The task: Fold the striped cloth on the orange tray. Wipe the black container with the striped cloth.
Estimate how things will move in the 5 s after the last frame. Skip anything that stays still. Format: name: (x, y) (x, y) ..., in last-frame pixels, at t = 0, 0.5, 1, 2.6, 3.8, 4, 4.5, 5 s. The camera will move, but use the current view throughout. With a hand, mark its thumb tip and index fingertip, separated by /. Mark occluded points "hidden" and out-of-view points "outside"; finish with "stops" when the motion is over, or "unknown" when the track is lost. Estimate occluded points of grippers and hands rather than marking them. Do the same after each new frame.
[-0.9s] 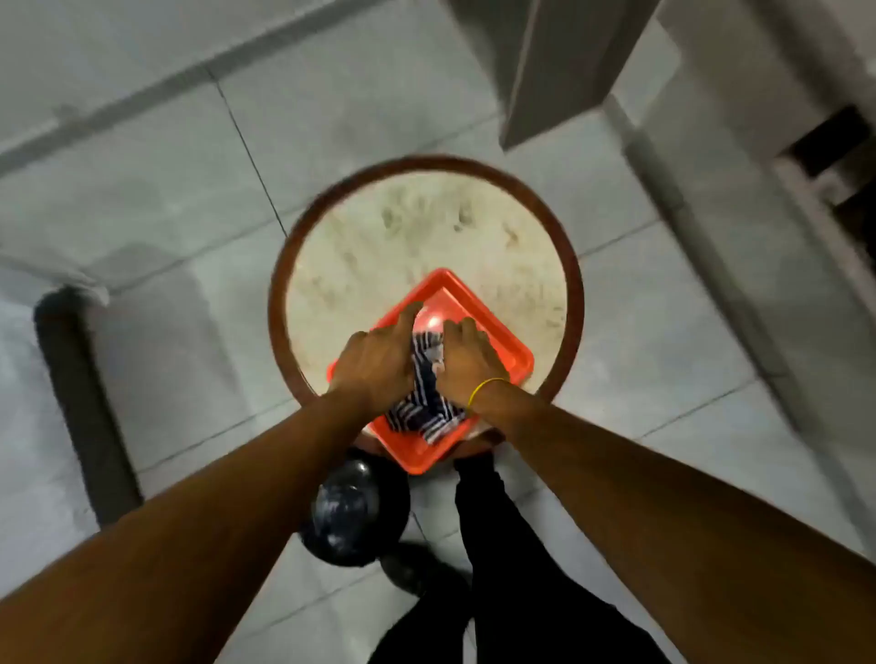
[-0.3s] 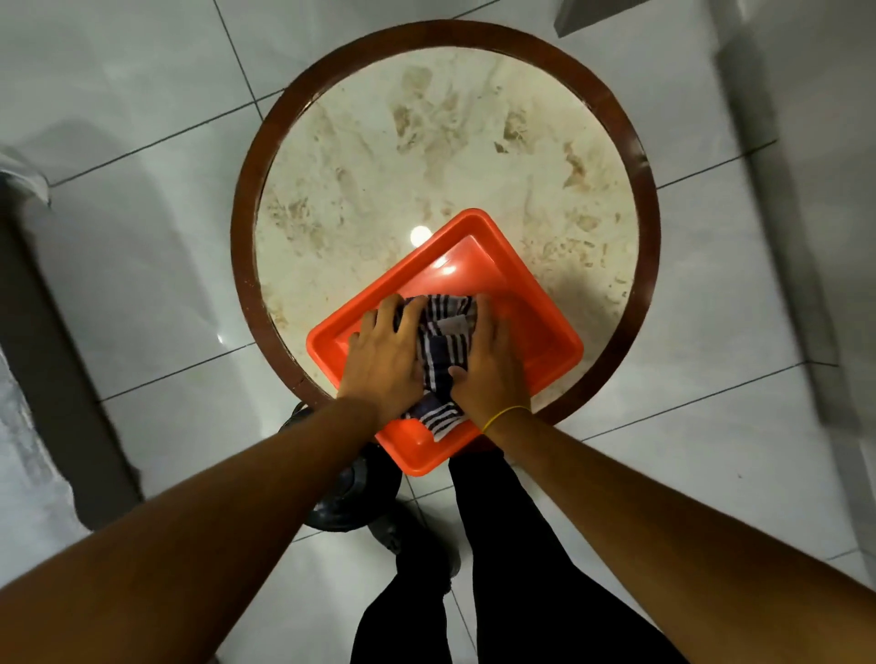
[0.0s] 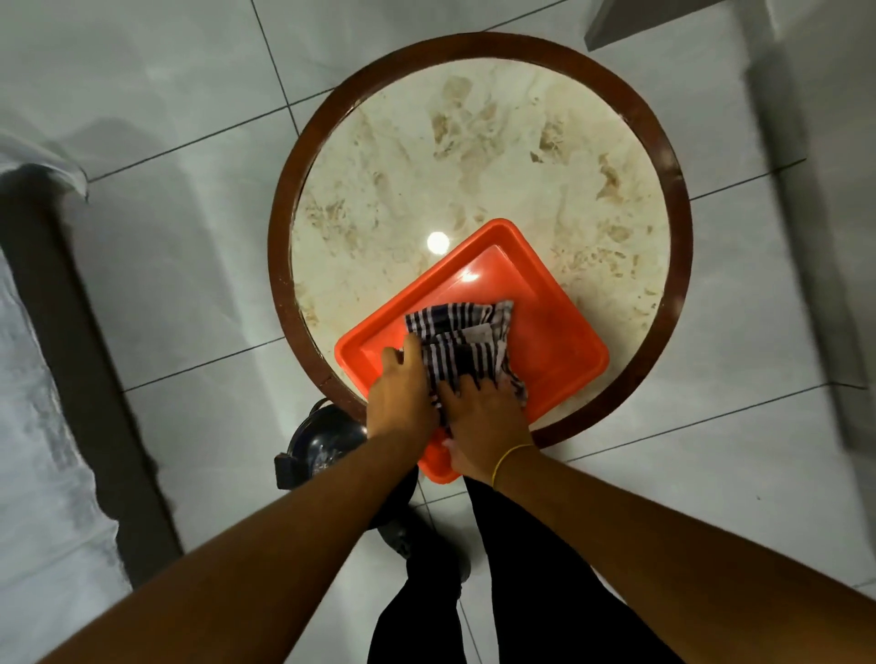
striped cloth: (463, 353) (461, 363) (457, 349) (307, 461) (372, 517) (344, 534) (367, 530) (329, 524)
left hand: (431, 390)/(417, 338) (421, 374)/(393, 330) (435, 437)/(440, 417) (292, 495)/(287, 478) (282, 448)/(280, 464) (279, 443)/(282, 461) (284, 441)/(288, 452) (286, 438)/(290, 454)
right hand: (450, 448)/(447, 398) (521, 326)/(516, 310) (480, 411)/(456, 386) (322, 504)/(309, 479) (365, 482)/(410, 480) (350, 557)/(323, 516) (381, 550)/(354, 559) (306, 540)/(301, 510)

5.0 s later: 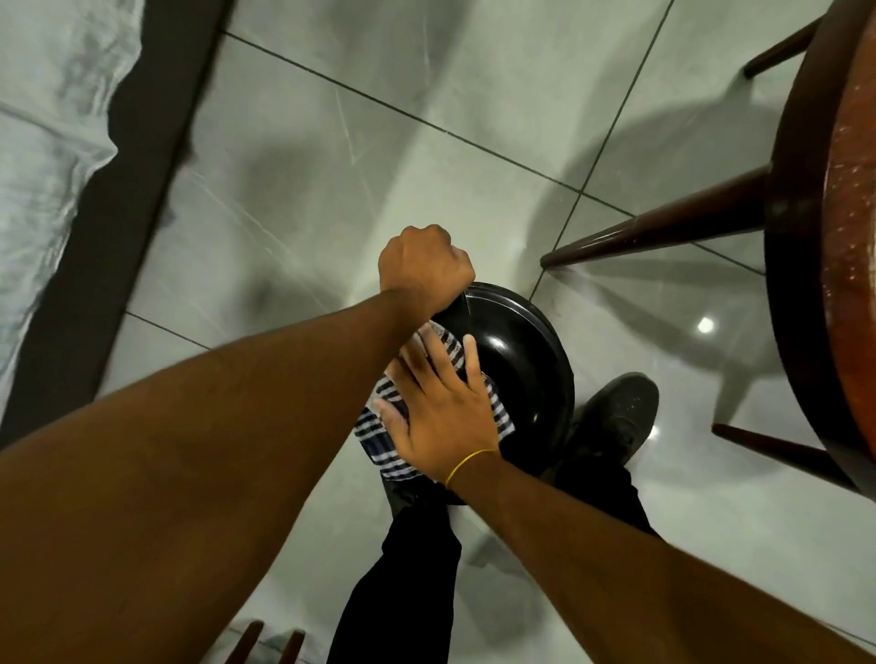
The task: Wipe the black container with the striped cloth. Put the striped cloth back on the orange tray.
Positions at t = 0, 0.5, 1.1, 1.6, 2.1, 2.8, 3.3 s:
striped cloth: (427, 405) (437, 456) (422, 408) (491, 388) (457, 454) (462, 480) outside
left hand: (450, 246)/(439, 270) (471, 249)/(444, 275) (460, 247)/(443, 266) (448, 256)/(428, 280) (436, 254)/(425, 284) (489, 510)/(578, 503) outside
right hand: (383, 399)/(396, 354) (436, 489)/(392, 466) (377, 409)/(388, 344) (494, 375)/(565, 371) (496, 450)/(478, 472) (496, 511)/(512, 502) outside

